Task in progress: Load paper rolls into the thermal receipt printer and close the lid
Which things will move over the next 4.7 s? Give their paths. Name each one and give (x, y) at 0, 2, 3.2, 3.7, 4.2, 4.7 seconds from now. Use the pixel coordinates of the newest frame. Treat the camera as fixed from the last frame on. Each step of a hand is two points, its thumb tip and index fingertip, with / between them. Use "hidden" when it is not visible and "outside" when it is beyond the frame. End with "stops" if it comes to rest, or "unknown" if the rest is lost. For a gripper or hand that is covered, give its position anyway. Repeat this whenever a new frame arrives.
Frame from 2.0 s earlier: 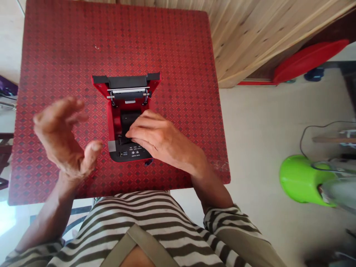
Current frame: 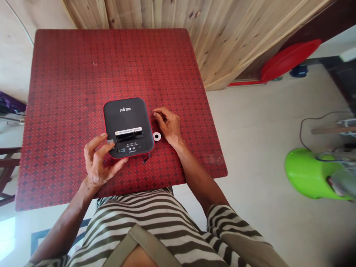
dark blue paper roll with white end: (157, 136) (157, 136) (157, 136) (159, 136) (123, 126) (124, 126)
left hand: (128, 157)/(114, 143) (127, 157)/(110, 141) (128, 157)/(109, 137) stops

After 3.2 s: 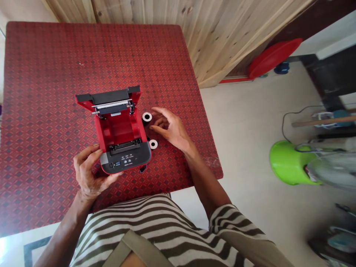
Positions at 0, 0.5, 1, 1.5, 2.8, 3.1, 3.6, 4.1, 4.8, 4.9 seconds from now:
red and black receipt printer with hinged lid: (120, 133) (121, 133) (119, 136) (120, 136) (120, 136) (122, 138) (124, 136) stops
dark blue paper roll with white end: (153, 145) (156, 144) (116, 139) (118, 135) (116, 134) (115, 136) hidden hidden hidden hidden
left hand: (124, 168)/(102, 150) (124, 169)/(101, 150) (125, 169)/(100, 151) (123, 169)/(99, 150) (88, 120)/(71, 79) (92, 123)/(98, 95) (122, 178)/(118, 145) (125, 176)/(114, 146) (117, 171)/(104, 159) (117, 171)/(104, 160)
right hand: (151, 127)/(150, 114) (155, 149)/(153, 143) (123, 137)/(115, 138) (119, 130)/(119, 134) (126, 146)/(117, 148) (126, 156)/(117, 153) (128, 167)/(121, 162) (152, 147)/(142, 141) (155, 148)/(145, 141) (155, 148)/(145, 141)

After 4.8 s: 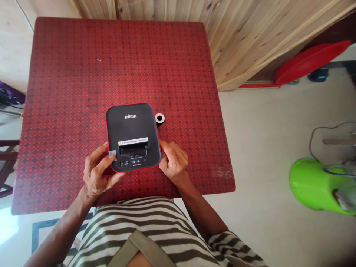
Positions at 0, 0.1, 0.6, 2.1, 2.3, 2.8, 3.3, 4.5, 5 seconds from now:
red and black receipt printer with hinged lid: (133, 137) (134, 137) (135, 136) (135, 132) (136, 131) (135, 131) (132, 130) stops
dark blue paper roll with white end: hidden hidden hidden (130, 131) (131, 131) (169, 134) (166, 145) (169, 147) (169, 147)
right hand: (164, 150)/(155, 142) (164, 151)/(155, 142) (163, 148)/(155, 143) (132, 126)/(129, 129) (129, 129)/(128, 131) (159, 146)/(157, 132) (165, 151)/(158, 143) (179, 148)/(170, 135) (161, 125)/(162, 116)

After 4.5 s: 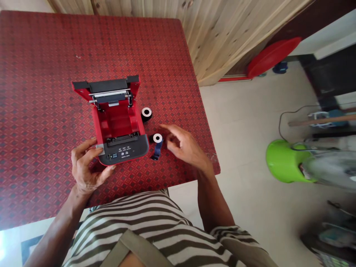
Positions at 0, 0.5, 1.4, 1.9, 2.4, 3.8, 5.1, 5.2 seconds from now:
red and black receipt printer with hinged lid: (116, 125) (118, 126) (121, 127) (120, 126) (117, 126) (122, 131) stops
black paper roll with white end: (146, 114) (150, 110) (118, 127) (115, 123) (115, 124) hidden hidden hidden
left hand: (117, 162)/(101, 148) (117, 162)/(101, 148) (116, 164)/(102, 149) (116, 164)/(102, 149) (88, 107)/(68, 57) (124, 164)/(106, 137) (120, 162)/(101, 148) (120, 162)/(101, 147)
right hand: (167, 139)/(157, 127) (147, 118)/(147, 110) (120, 120)/(118, 126) (119, 142)/(112, 139) (119, 145)/(122, 146) (156, 114)/(152, 118) (151, 118)/(148, 122) (154, 119)/(150, 121)

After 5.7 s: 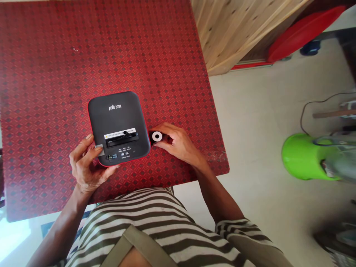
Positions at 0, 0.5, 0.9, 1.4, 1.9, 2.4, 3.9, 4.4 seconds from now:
black paper roll with white end: hidden hidden hidden (117, 126) (118, 127) (129, 120) (144, 107) (144, 107)
dark blue paper roll with white end: (156, 136) (153, 138) (151, 141) (151, 141) (151, 141) (151, 141) (174, 139) (115, 128)
right hand: (153, 142)/(149, 135) (155, 143)/(148, 133) (165, 130)/(160, 125) (142, 128)/(136, 130) (112, 120)/(111, 124) (128, 128)/(123, 117) (167, 150)/(162, 137) (118, 135)/(111, 131)

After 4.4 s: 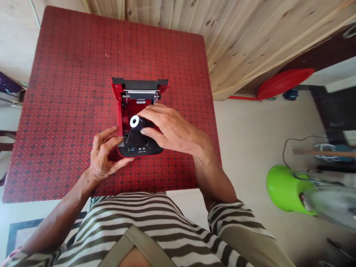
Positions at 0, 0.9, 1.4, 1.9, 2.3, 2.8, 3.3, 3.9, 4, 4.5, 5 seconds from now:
red and black receipt printer with hinged lid: (140, 121) (140, 120) (140, 120) (140, 120) (140, 120) (140, 120) (140, 120) (140, 120) (140, 120) (139, 127) (137, 128)
left hand: (133, 156)/(121, 140) (130, 149)/(127, 151) (133, 146)/(127, 145) (122, 144)/(122, 142) (110, 141)/(113, 139) (111, 125)/(109, 118) (117, 92)/(108, 70) (118, 85)/(111, 57) (123, 86)/(121, 57) (135, 157)/(140, 129) (138, 163)/(137, 135)
right hand: (142, 130)/(135, 126) (134, 140)/(137, 126) (139, 121)/(134, 121) (138, 117)/(135, 121) (136, 142)/(137, 142) (140, 133)/(136, 136) (139, 135)/(134, 135) (141, 131)/(137, 135) (144, 133)/(138, 137) (139, 148)/(133, 146) (165, 147)/(161, 135)

